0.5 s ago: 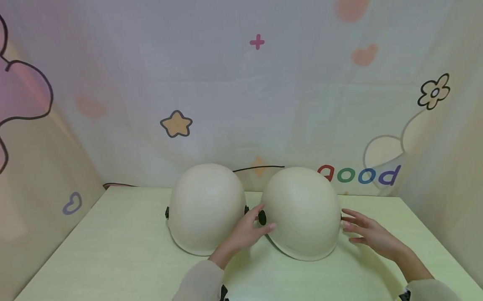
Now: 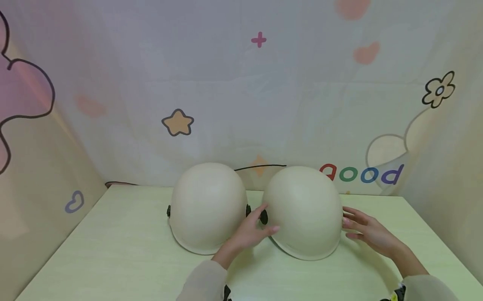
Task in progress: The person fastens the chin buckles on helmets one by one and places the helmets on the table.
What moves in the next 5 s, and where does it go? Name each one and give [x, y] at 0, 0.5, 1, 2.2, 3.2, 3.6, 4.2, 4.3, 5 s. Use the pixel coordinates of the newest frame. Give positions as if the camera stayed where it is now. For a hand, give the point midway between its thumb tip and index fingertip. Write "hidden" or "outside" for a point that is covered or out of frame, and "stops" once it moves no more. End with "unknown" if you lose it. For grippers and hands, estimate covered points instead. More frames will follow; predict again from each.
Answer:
right hand: [339, 209] [338, 209] [337, 211] [340, 211] [338, 199] [336, 196] [334, 193] stops

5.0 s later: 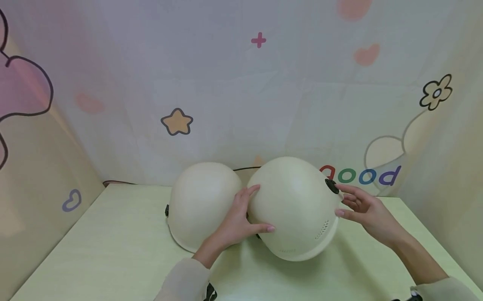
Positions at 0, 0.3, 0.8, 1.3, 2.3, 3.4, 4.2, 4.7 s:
right hand: [332, 194] [331, 194] [330, 193] [329, 190] [324, 184] [312, 192] [299, 199] [307, 226]

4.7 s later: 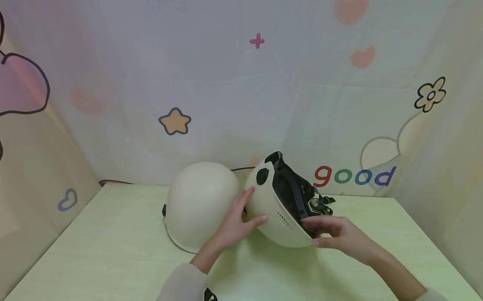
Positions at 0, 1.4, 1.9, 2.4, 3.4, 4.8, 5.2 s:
left hand: [261, 197] [251, 192] stops
right hand: [304, 226] [310, 233] [336, 205] [331, 196] [332, 201] [352, 217] [361, 214]

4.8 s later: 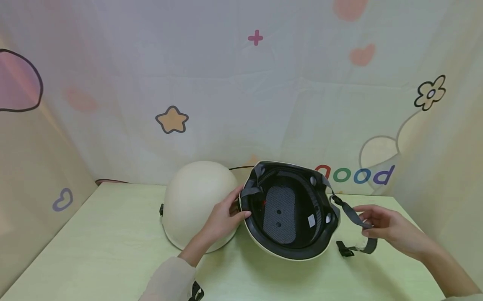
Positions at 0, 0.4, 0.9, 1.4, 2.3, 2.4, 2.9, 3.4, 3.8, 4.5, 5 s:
right hand: [351, 217] [360, 213] [362, 188] [350, 171] [351, 194] [354, 195] [359, 208] [349, 204] [348, 203] [347, 202] [315, 211]

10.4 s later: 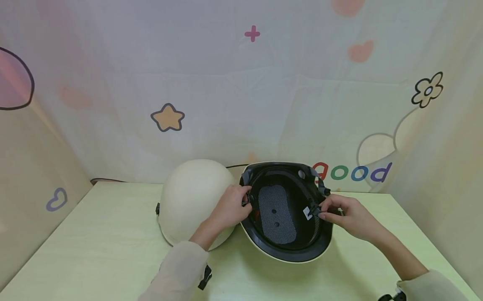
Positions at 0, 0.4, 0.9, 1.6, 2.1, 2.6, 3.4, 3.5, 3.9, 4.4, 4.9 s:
left hand: [252, 194] [252, 197] [255, 191] [255, 187] [259, 185] [262, 192] [265, 198] [265, 199] [263, 197] stops
right hand: [318, 211] [318, 211] [320, 212] [320, 210] [315, 202] [313, 200] [314, 199] [313, 199] [312, 202] [310, 203] [308, 204]

